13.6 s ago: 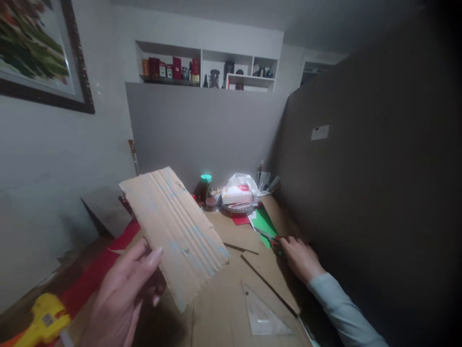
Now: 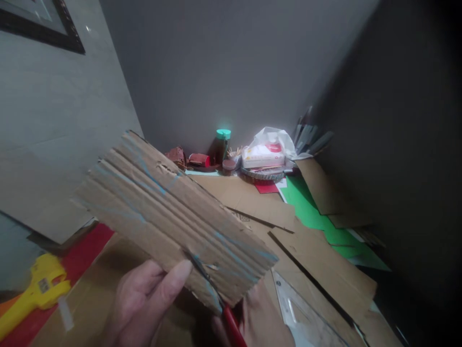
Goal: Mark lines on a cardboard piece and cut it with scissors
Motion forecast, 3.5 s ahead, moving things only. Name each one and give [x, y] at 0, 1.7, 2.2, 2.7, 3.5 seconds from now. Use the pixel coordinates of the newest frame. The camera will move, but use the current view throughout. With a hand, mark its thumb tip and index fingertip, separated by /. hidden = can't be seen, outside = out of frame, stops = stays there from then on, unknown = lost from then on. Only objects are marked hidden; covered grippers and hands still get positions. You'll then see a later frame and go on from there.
cardboard piece with blue lines: [173, 220] [120, 193] [122, 207] [150, 212] [161, 211]
red-handled scissors: [224, 308] [207, 302] [242, 298] [247, 318] [249, 314]
left hand: [197, 272]/[192, 255] [140, 238]/[142, 218] [107, 230]/[126, 206] [139, 244]/[151, 208] [158, 270]/[161, 219]
right hand: [212, 312]/[202, 258] outside/[193, 337] outside/[248, 327] outside/[243, 343] outside/[246, 336]

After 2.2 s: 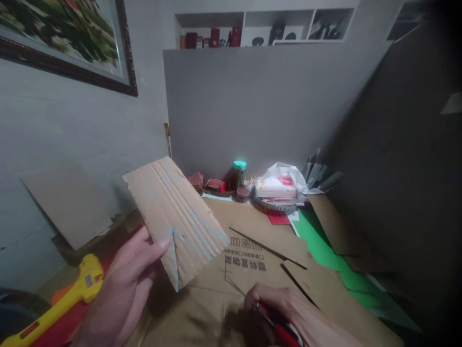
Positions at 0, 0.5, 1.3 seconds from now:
cardboard piece with blue lines: [175, 220] [193, 227] [198, 227]
red-handled scissors: [260, 308] [264, 325] [265, 329]
left hand: [171, 235]/[174, 220] [190, 248]/[190, 223] [199, 271]/[195, 234]
right hand: outside/[263, 342] outside outside

